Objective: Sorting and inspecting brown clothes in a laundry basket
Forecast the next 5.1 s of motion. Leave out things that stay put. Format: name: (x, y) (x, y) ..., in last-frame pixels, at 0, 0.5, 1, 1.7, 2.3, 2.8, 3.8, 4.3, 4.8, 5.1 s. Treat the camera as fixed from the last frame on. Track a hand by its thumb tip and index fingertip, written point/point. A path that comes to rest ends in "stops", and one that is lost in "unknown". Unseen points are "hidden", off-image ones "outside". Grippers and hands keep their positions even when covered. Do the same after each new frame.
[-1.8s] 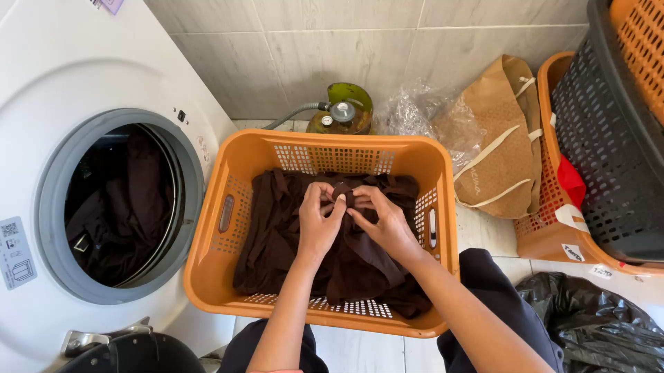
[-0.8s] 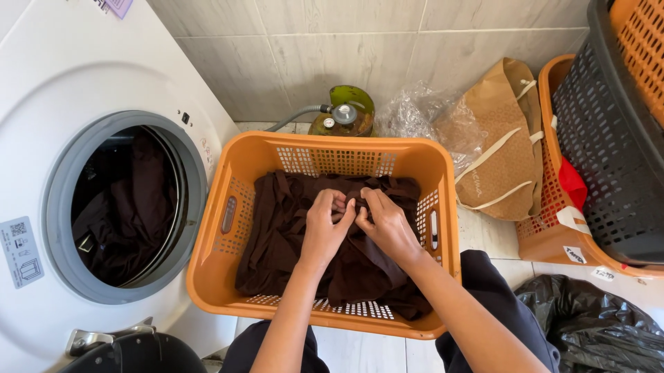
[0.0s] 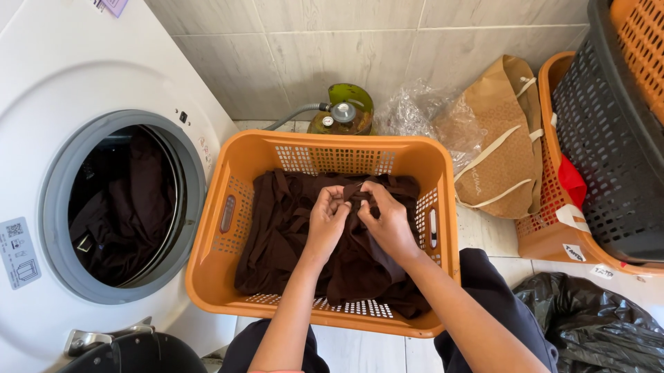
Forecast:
left hand: (349, 205)/(350, 193) (342, 197)/(346, 202) (346, 198)/(339, 203) (357, 208)/(343, 204) (343, 207)/(346, 190) (350, 202)/(349, 191) (348, 203)/(347, 188) (349, 197)/(349, 195) stops
right hand: (364, 201)/(361, 188) (357, 211)/(350, 197) (353, 218)/(354, 198) (363, 202)/(363, 193) (356, 206)/(356, 197) (357, 205)/(356, 198) (363, 202)/(364, 193) (357, 208)/(355, 195) (358, 209)/(359, 203) (354, 209)/(357, 215)

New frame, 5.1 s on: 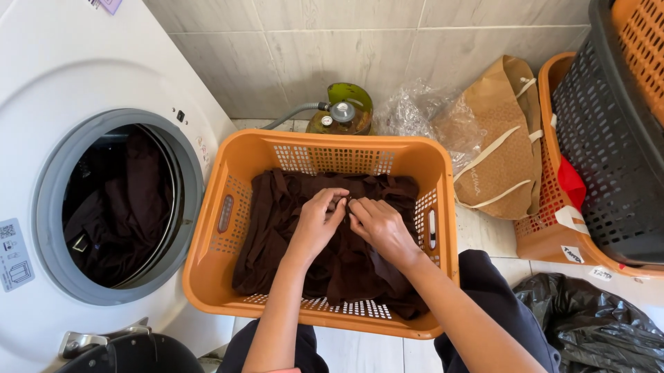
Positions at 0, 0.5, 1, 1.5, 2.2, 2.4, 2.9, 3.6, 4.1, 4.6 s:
brown apron: (356, 262) (358, 259) (362, 256) (372, 243) (362, 250) (361, 253) (359, 255) stops
left hand: (345, 202)/(348, 196) (357, 206)/(351, 199) (346, 202)/(353, 194) (342, 198)/(350, 179) (334, 189)/(338, 183) (350, 202)/(340, 195) (332, 200)/(331, 192) (331, 189)/(326, 186) (325, 196)/(330, 178) (338, 196)/(344, 180)
right hand: (351, 208)/(354, 214) (360, 198)/(365, 194) (356, 204)/(359, 194) (432, 174)/(472, 162) (358, 190)/(355, 180) (359, 192)/(356, 182) (348, 205)/(348, 189) (347, 201)/(359, 182) (344, 211)/(337, 184) (351, 212)/(349, 195)

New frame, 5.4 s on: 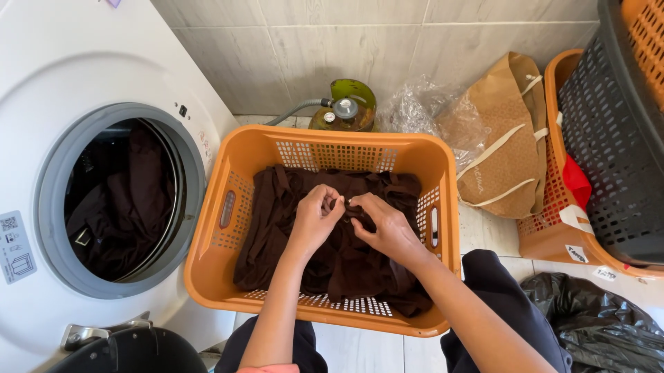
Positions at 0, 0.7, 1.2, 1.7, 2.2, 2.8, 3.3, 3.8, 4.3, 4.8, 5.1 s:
brown apron: (359, 262) (361, 260) (362, 255) (360, 255) (360, 256) (363, 254) (362, 258) (369, 254) stops
left hand: (342, 201)/(338, 206) (347, 195)/(344, 199) (353, 200)/(355, 189) (346, 194)/(342, 194) (359, 199)/(348, 201) (352, 199)/(352, 189) (345, 187)/(347, 190) (370, 208)/(366, 196) (379, 222)/(354, 197) (374, 210)/(368, 210) (373, 211)/(370, 210)
right hand: (355, 219)/(351, 206) (357, 214)/(355, 205) (365, 200)/(363, 193) (357, 203)/(360, 186) (364, 197)/(369, 203) (367, 193)/(369, 197) (359, 205)/(355, 201) (374, 190)/(367, 188) (376, 206)/(376, 189) (379, 208)/(373, 188) (375, 213)/(376, 200)

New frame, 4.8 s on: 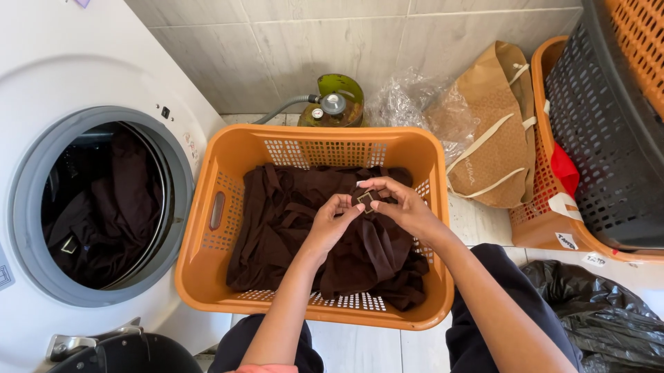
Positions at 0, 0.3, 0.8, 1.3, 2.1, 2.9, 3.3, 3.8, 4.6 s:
left hand: (364, 207)/(358, 207) (363, 208)/(361, 207) (358, 203)/(355, 196) (369, 216)/(356, 190) (348, 199)/(348, 188) (352, 201)/(348, 184) (357, 199)/(353, 180) (348, 196)/(343, 181) (349, 197)/(344, 183)
right hand: (368, 205)/(362, 185) (365, 211)/(365, 196) (356, 209)/(363, 200) (355, 204)/(359, 186) (357, 210)/(359, 194) (358, 209)/(360, 194) (364, 197)/(367, 188) (352, 198)/(354, 181) (354, 197)/(356, 182)

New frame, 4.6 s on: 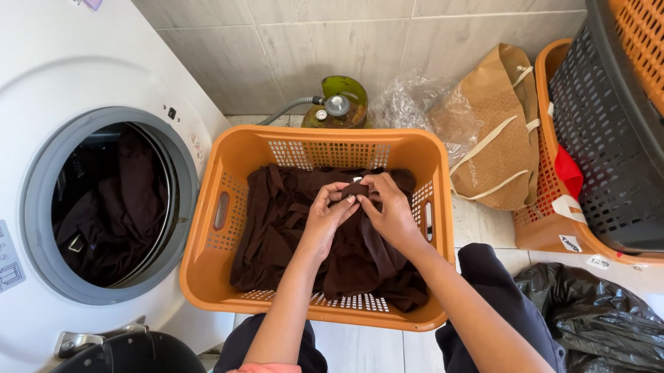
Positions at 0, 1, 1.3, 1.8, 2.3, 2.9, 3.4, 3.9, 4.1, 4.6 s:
brown apron: (362, 250) (366, 248) (375, 237) (369, 225) (359, 192) (363, 199) (390, 233) (376, 181) (359, 187) (335, 193)
left hand: (353, 198)/(348, 184) (349, 201)/(355, 189) (377, 218)/(356, 176) (345, 199)/(347, 192) (370, 191)/(318, 142) (303, 130)/(267, 115) (382, 193)/(367, 191) (243, 135)/(237, 136) (308, 128)/(277, 120) (306, 176)/(310, 115)
right hand: (358, 197)/(361, 183) (372, 182)/(365, 173) (394, 163)/(381, 153) (417, 160)/(428, 134) (335, 232)/(370, 202) (404, 168)/(387, 159) (413, 143)/(395, 132) (511, 87)/(498, 85) (425, 138)/(487, 100) (387, 188)/(435, 151)

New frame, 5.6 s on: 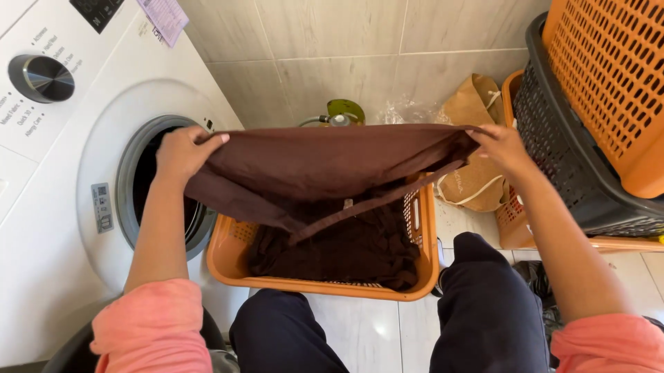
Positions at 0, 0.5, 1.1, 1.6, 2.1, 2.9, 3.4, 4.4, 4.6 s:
brown apron: (327, 171) (338, 132) (314, 177) (317, 167) (324, 225) (263, 228) stops
brown garment: (178, 190) (178, 190) (178, 190) (178, 190) (178, 190) (178, 190) (138, 207) (342, 197) (332, 188)
left hand: (225, 139)/(210, 147) (214, 113)/(201, 111) (173, 162)/(176, 165) (196, 144)/(196, 145) (232, 249)/(233, 229) (216, 201)/(210, 197) (202, 196)/(196, 202) (327, 196)/(307, 205) (284, 192)/(287, 193)
right hand: (471, 133)/(471, 131) (457, 59)/(448, 62) (434, 219)/(439, 228) (437, 136)/(430, 150) (417, 270)/(401, 251) (375, 277)/(360, 263) (318, 249)/(299, 218) (357, 206)/(372, 181) (371, 200)/(384, 182)

